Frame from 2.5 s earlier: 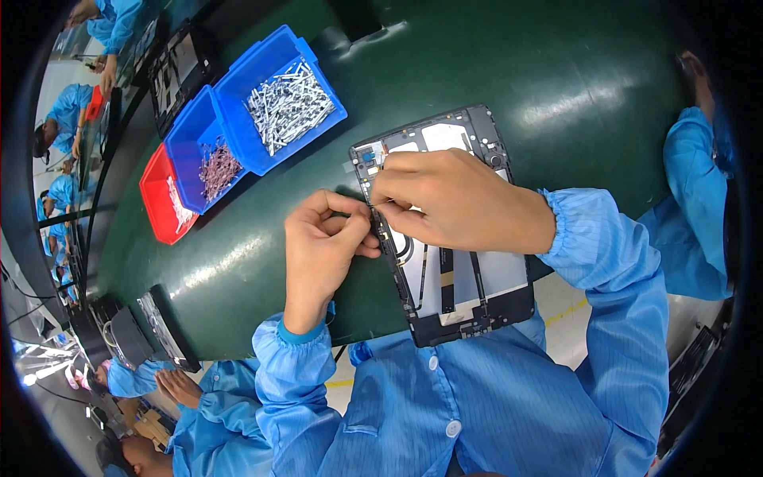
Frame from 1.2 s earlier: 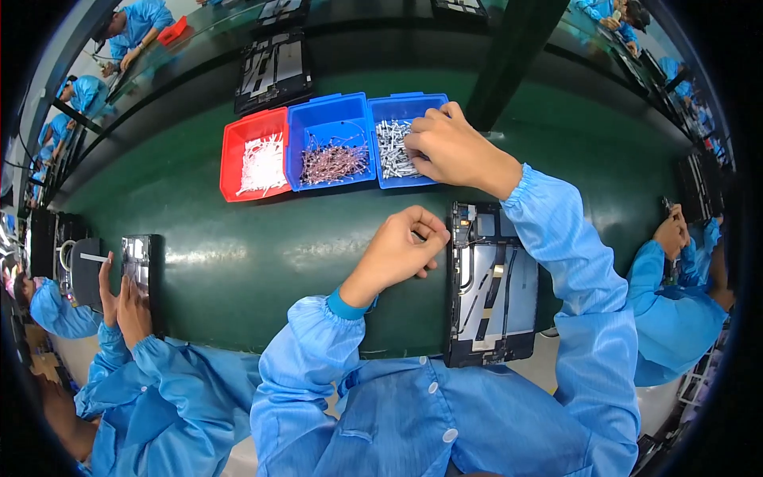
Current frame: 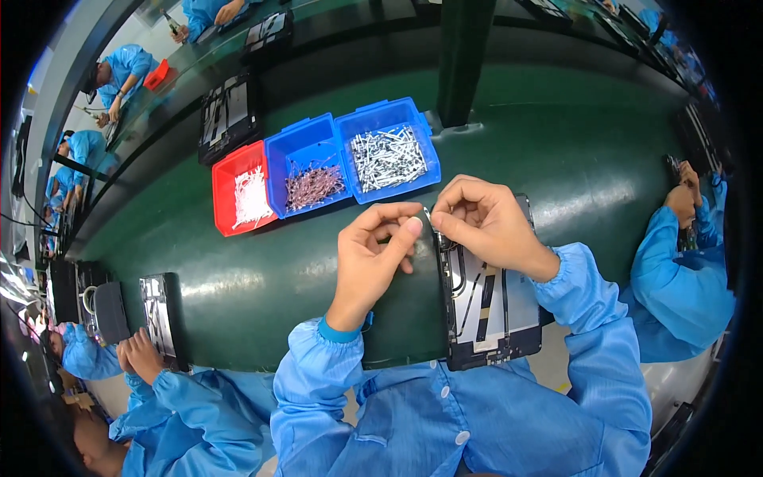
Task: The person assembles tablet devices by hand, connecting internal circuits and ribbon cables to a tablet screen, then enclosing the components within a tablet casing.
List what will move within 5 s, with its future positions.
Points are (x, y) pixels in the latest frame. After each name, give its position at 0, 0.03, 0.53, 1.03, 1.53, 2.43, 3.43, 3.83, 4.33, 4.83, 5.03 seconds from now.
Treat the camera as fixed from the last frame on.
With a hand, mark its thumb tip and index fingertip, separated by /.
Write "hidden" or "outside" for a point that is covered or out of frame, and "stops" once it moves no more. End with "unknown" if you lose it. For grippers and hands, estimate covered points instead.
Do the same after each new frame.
open tablet assembly on black foam tray: (490, 286) (490, 286) (490, 286) (490, 286) (502, 231) (470, 163) (474, 176) (483, 176) (494, 180) stops
thin white-silver circuit strip: (429, 219) (429, 220) (464, 213) (513, 238) (570, 200) (537, 217) (543, 235) (543, 235) (554, 239) (546, 234) (550, 234)
left hand: (420, 223)/(419, 209) (419, 222)/(418, 210) (296, 187)/(305, 190) (439, 309)/(418, 273) (507, 250)/(504, 252) (487, 223)/(482, 199) (488, 235)/(481, 203) (491, 227)/(484, 190) (492, 228)/(482, 179) stops
right hand: (438, 217)/(437, 216) (439, 219)/(440, 218) (475, 217)/(475, 213) (518, 233)/(517, 233) (576, 196)/(571, 203) (542, 217)/(546, 216) (548, 230)/(554, 234) (552, 212)/(548, 205) (560, 219)/(556, 201) (551, 237)/(554, 194) (556, 238)/(559, 194)

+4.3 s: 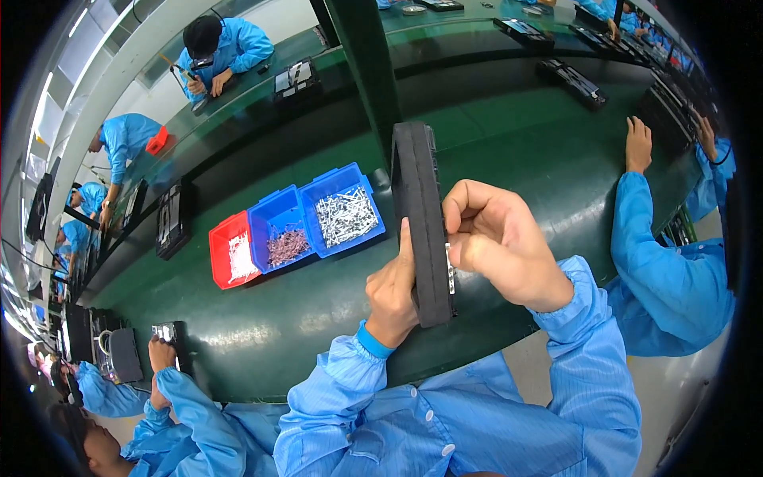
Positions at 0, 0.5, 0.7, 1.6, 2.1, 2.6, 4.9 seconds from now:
open tablet assembly on black foam tray: (424, 223) (419, 221) (423, 221) (420, 222) (427, 223) (419, 221) (511, 187)
open tablet assembly on black foam tray: (572, 82) (572, 82) (572, 82) (572, 82) (572, 82) (572, 82) (524, 75)
left hand: (434, 265)/(409, 225) (433, 264)/(410, 225) (435, 265)/(410, 226) (433, 266)/(415, 229) (436, 264)/(412, 223) (438, 268)/(411, 225) (373, 295)/(371, 287)
right hand: (452, 250)/(450, 235) (447, 266)/(444, 230) (450, 266)/(447, 229) (447, 258)/(437, 216) (454, 249)/(446, 213) (445, 287)/(442, 222) (578, 82)/(577, 82)

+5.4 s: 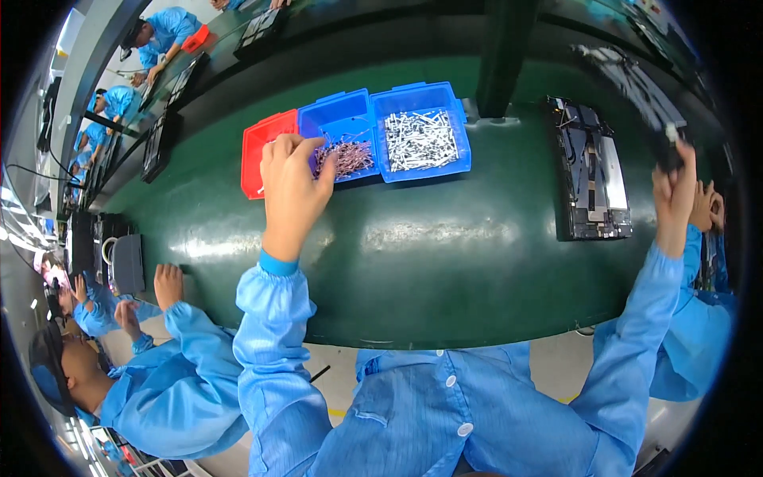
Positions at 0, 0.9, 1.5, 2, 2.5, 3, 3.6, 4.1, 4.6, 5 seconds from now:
open tablet assembly on black foam tray: (632, 93) (491, 273) (491, 273) (487, 279) (482, 291) stops
tiny pinkish flex connector: hidden hidden hidden hidden (457, 276) (444, 268) (438, 255) (437, 255) (437, 258) hidden
left hand: (327, 154)/(320, 142) (319, 143)/(310, 145) (303, 141)/(298, 140) (447, 268)/(445, 259) (451, 281)/(449, 271) (435, 274)/(435, 260) (428, 258)/(427, 256) (430, 256)/(426, 258) (429, 261)/(423, 258) (435, 256)/(426, 249)
right hand: (678, 144)/(675, 160) (488, 385)/(469, 389) (545, 211)/(548, 188) (512, 213)/(518, 188) (470, 293)/(462, 265) (459, 276)/(459, 268) (453, 266)/(457, 258) (453, 267)/(463, 261) (453, 270)/(462, 261) (461, 264)/(465, 257)

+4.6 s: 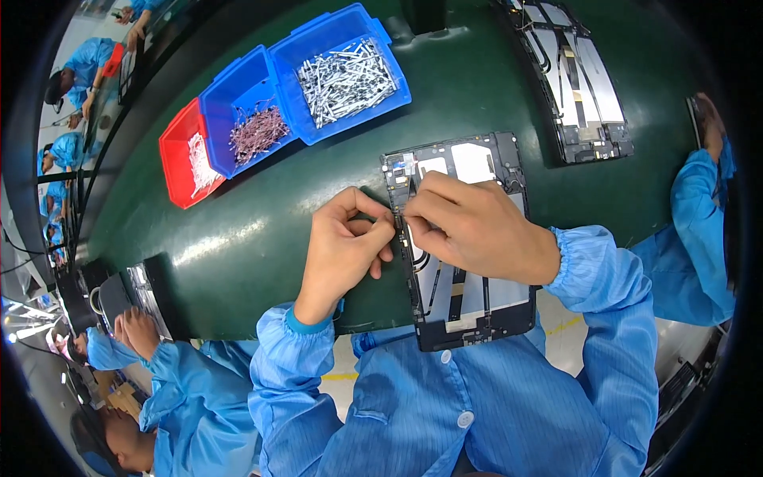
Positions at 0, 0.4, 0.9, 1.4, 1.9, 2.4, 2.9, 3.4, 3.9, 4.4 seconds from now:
open tablet assembly on black foam tray: (460, 243) (460, 243) (460, 243) (460, 243) (460, 243) (460, 243) (460, 243) (460, 243) (476, 208) (433, 79)
thin white-silver circuit strip: hidden hidden hidden hidden (368, 161) (383, 189) (426, 130) (499, 185) (579, 163) (578, 187)
left hand: (391, 222)/(383, 220) (396, 214)/(384, 208) (389, 204)/(381, 200) (372, 191)/(368, 187) (365, 187)/(366, 177) (368, 190)/(372, 187) (223, 174)/(228, 172) (378, 262)/(351, 211) (486, 231)/(487, 226) (468, 163)/(457, 129)
right hand: (419, 231)/(428, 219) (429, 220)/(432, 212) (360, 82)/(360, 80) (367, 81)/(366, 80) (370, 155)/(370, 151) (393, 194)/(399, 191) (438, 147)/(438, 140) (501, 192)/(508, 190) (588, 166)/(587, 166) (592, 180)/(599, 178)

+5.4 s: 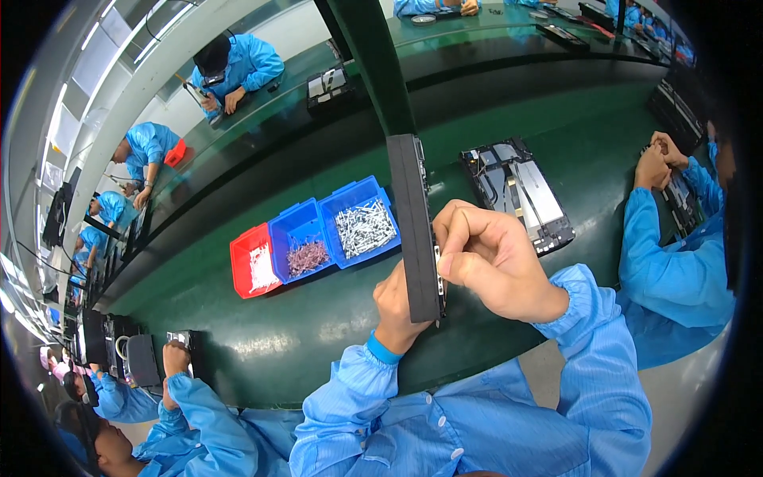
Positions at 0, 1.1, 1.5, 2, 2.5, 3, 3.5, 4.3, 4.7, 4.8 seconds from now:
open tablet assembly on black foam tray: (417, 228) (426, 229) (429, 228) (431, 227) (428, 229) (428, 226) (426, 225) (524, 200) stops
left hand: (445, 278)/(431, 257) (442, 275)/(431, 249) (441, 273)/(420, 239) (443, 270)/(420, 237) (443, 272)/(420, 236) (445, 272)/(417, 232) (447, 273)/(420, 235) (526, 292)/(486, 231) (528, 265)/(500, 224) (528, 266)/(500, 224)
right hand: (445, 268)/(456, 270) (449, 252)/(448, 240) (452, 253)/(449, 237) (457, 249)/(452, 234) (453, 262)/(446, 225) (450, 273)/(442, 220) (441, 287)/(437, 217) (568, 199)/(558, 190) (563, 188)/(555, 184) (562, 188)/(556, 187)

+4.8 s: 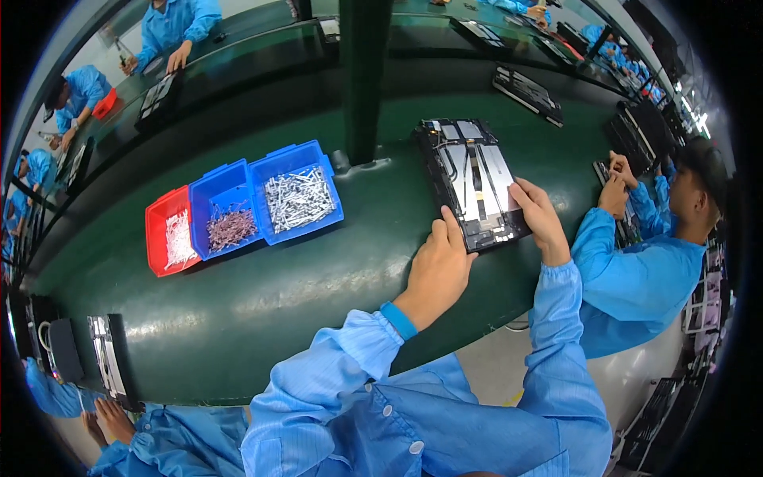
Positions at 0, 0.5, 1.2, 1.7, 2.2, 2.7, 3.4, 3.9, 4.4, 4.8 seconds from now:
open tablet assembly on black foam tray: (528, 95) (528, 95) (493, 76) (474, 95) (426, 309) (389, 321) stops
left hand: (473, 256)/(448, 210) (395, 236)/(397, 227) (404, 240)/(407, 232) (398, 247)/(400, 244) (221, 199)/(219, 195) (239, 185)/(233, 191) (327, 328)/(325, 325) (337, 297)/(332, 290) (340, 303)/(341, 294) (347, 306)/(347, 291)
right hand: (513, 183)/(505, 181) (546, 127)/(568, 129) (523, 94)/(527, 102) (551, 108)/(541, 114) (497, 363)/(500, 325) (453, 432)/(441, 423) (388, 267)/(387, 230) (397, 270)/(393, 233) (363, 304)/(358, 296) (363, 301)/(360, 295)

